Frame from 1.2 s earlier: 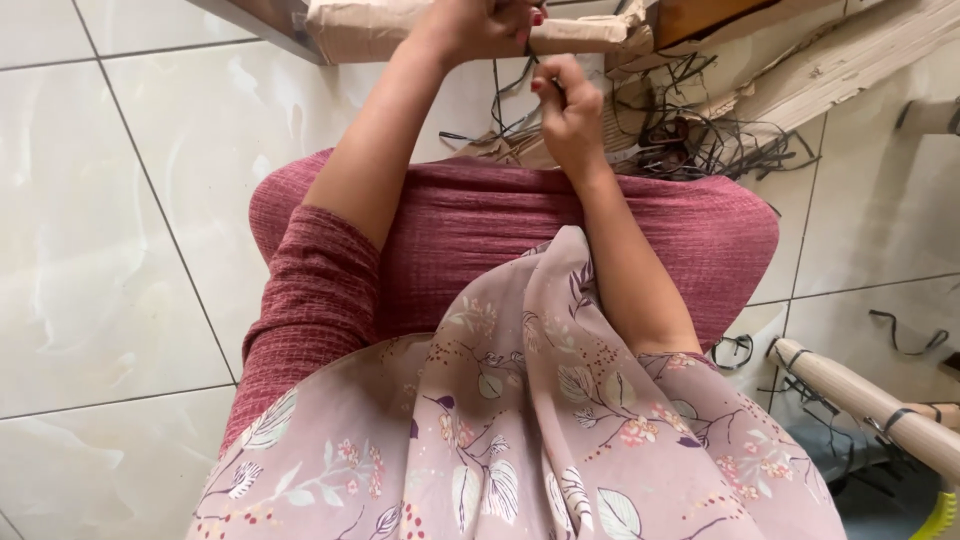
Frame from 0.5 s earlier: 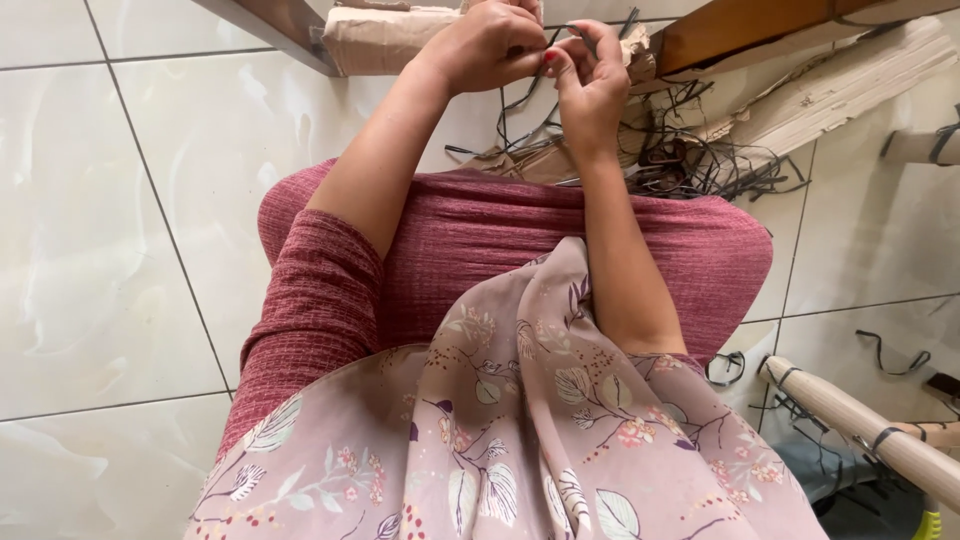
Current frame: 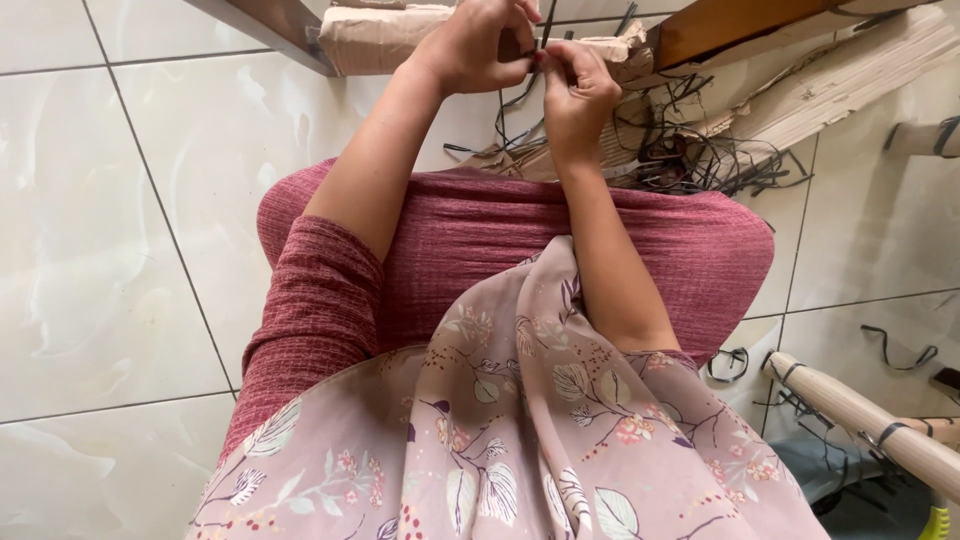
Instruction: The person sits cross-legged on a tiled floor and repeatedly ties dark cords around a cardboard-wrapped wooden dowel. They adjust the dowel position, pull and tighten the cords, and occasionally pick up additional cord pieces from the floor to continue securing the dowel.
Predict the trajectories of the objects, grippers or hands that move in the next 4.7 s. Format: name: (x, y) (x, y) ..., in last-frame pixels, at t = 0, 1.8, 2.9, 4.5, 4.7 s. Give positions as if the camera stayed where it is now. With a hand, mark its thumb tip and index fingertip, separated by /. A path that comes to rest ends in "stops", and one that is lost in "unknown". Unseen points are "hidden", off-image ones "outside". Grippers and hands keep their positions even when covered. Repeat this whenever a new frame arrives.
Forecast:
dark cord piece: (542, 48) (526, 73) stops
right hand: (544, 54)/(545, 47) (578, 128)/(573, 123) (450, 105)/(451, 111) (453, 117)/(451, 102) (457, 115)/(458, 115)

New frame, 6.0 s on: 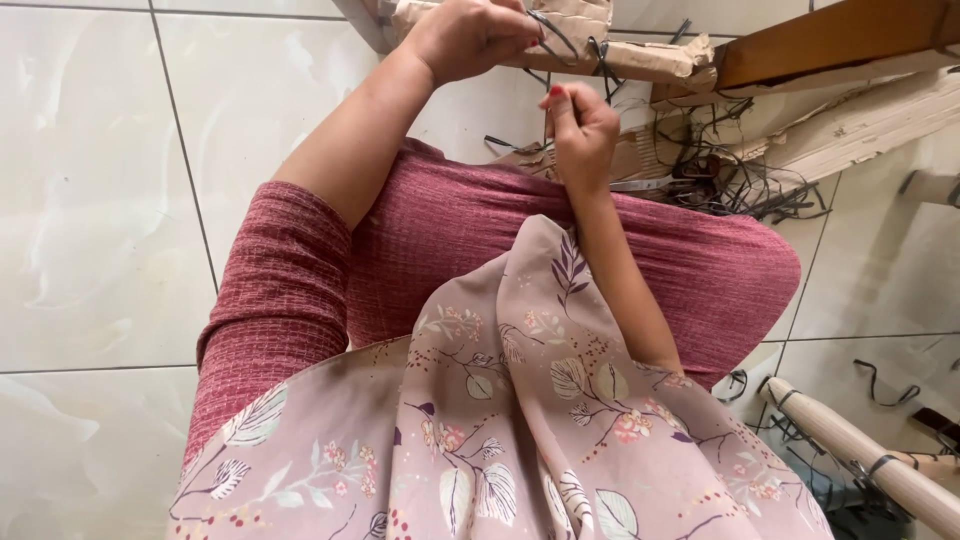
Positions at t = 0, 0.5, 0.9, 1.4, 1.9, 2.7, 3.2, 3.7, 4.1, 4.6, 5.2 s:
dark cord piece: (543, 45) (539, 30) (531, 37) (525, 42) (524, 48) (528, 48) (526, 39) (527, 39) (524, 45) (527, 62) (546, 49)
right hand: (555, 86)/(542, 108) (538, 52)/(543, 45) (519, 50)/(531, 54) (536, 42)/(542, 43) (520, 58)/(530, 62) (537, 73)/(539, 82) (544, 79)/(535, 96) (523, 80)/(526, 97) (516, 76)/(520, 93) (520, 77)/(524, 93) (561, 13)/(553, 19)

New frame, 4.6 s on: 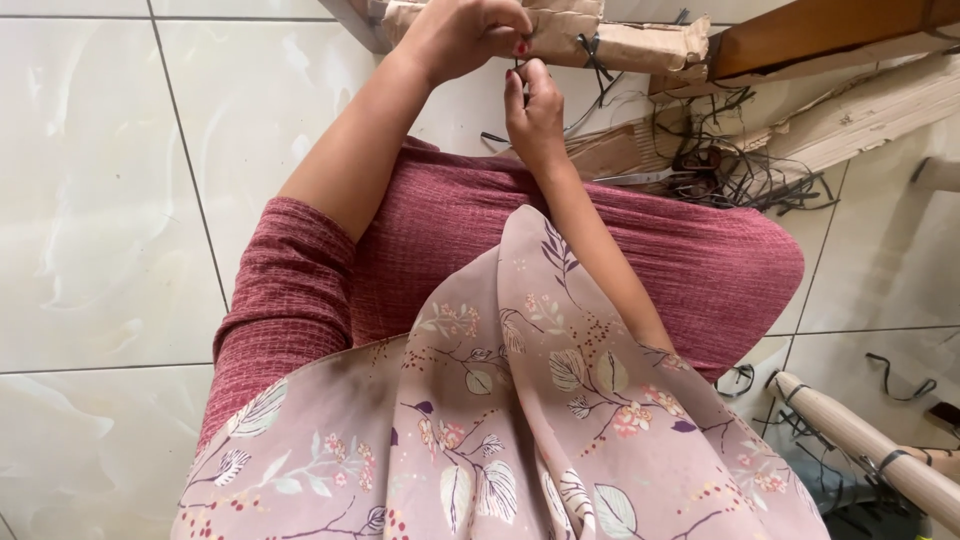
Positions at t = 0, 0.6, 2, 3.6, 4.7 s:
dark cord piece: (518, 58) (535, 46) (510, 44) (522, 67) (523, 48)
left hand: (522, 41)/(517, 47) (527, 48)/(517, 49) (508, 42)/(510, 40) (513, 48)/(483, 36) (492, 154)/(494, 133)
right hand: (511, 74)/(516, 90) (546, 9)/(539, 14) (522, 50)/(517, 43) (529, 106)/(528, 109) (522, 140)/(519, 135)

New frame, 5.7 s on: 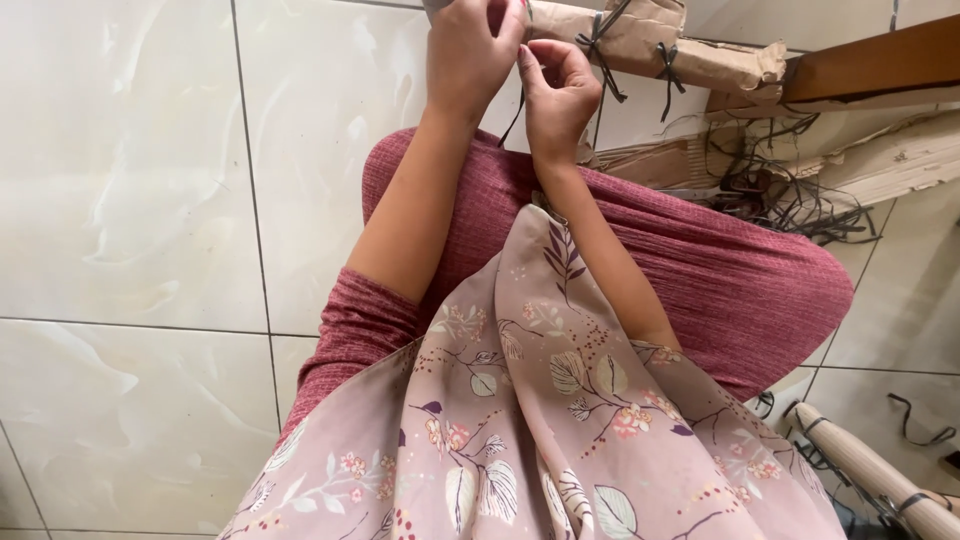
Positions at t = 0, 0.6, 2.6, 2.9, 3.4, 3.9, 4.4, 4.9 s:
dark cord piece: (521, 98) (521, 53) (498, 62) (504, 64) (512, 75) (514, 73) (536, 37) (522, 25)
right hand: (523, 48)/(530, 46) (508, 81)/(515, 76) (490, 78)/(491, 71) (500, 76)/(495, 70) (506, 93)/(502, 93) (516, 118)/(507, 119) (519, 51)/(549, 15) (516, 40)/(527, 27)

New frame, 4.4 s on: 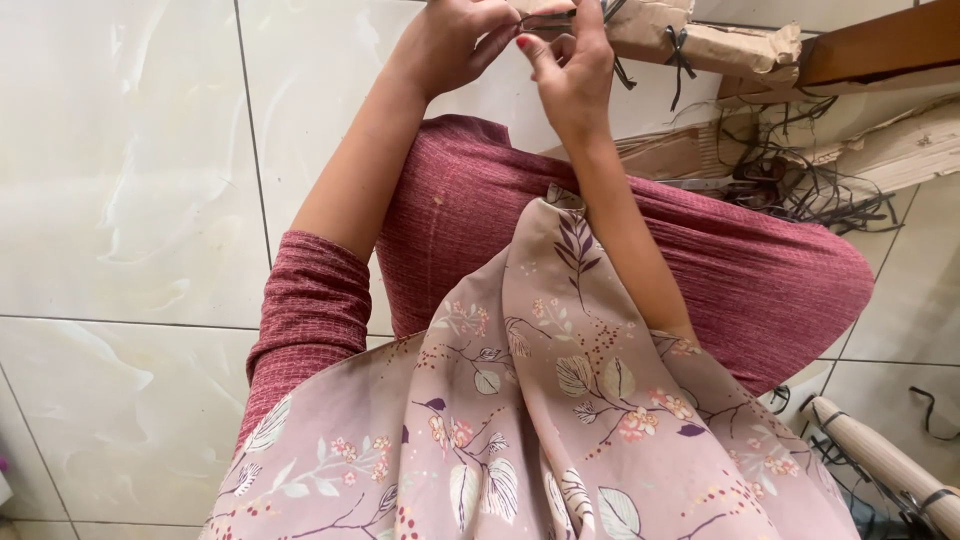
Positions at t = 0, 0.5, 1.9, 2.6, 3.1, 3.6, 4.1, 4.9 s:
dark cord piece: (537, 21) (522, 9) (512, 13) (509, 28) (510, 29) (521, 30) (525, 3) (518, 7)
left hand: (515, 27)/(504, 39) (511, 15)/(496, 29) outside/(491, 22) outside/(488, 14) (509, 11)/(503, 10) (518, 23)/(510, 14) (509, 12)/(500, 23) (497, 14)/(506, 5)
right hand: (520, 36)/outside (516, 24)/(527, 10) (514, 35)/(516, 30) (498, 50)/(501, 44) (499, 55)/(501, 46) (529, 51)/(530, 54) (530, 6)/outside (505, 15)/(512, 21)

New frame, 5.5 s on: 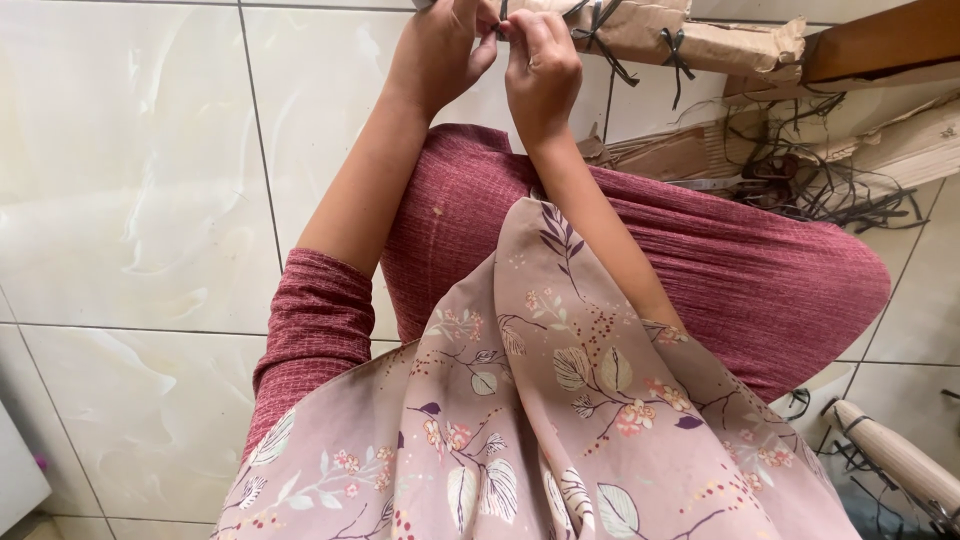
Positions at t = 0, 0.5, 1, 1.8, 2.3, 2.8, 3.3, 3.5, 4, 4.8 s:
wooden table with cardboard-wrapped dowel: (630, 33) (630, 33) (630, 33) (630, 33) (630, 33) (630, 33) (621, 16) outside outside outside
right hand: (512, 19)/(509, 20) (511, 27)/(506, 22) (512, 35)/(503, 42) (517, 69)/(501, 62) (661, 172)/(667, 161) (775, 90)/(839, 80) (766, 77)/(817, 57) (780, 20)/(832, 10) (542, 3)/outside outside

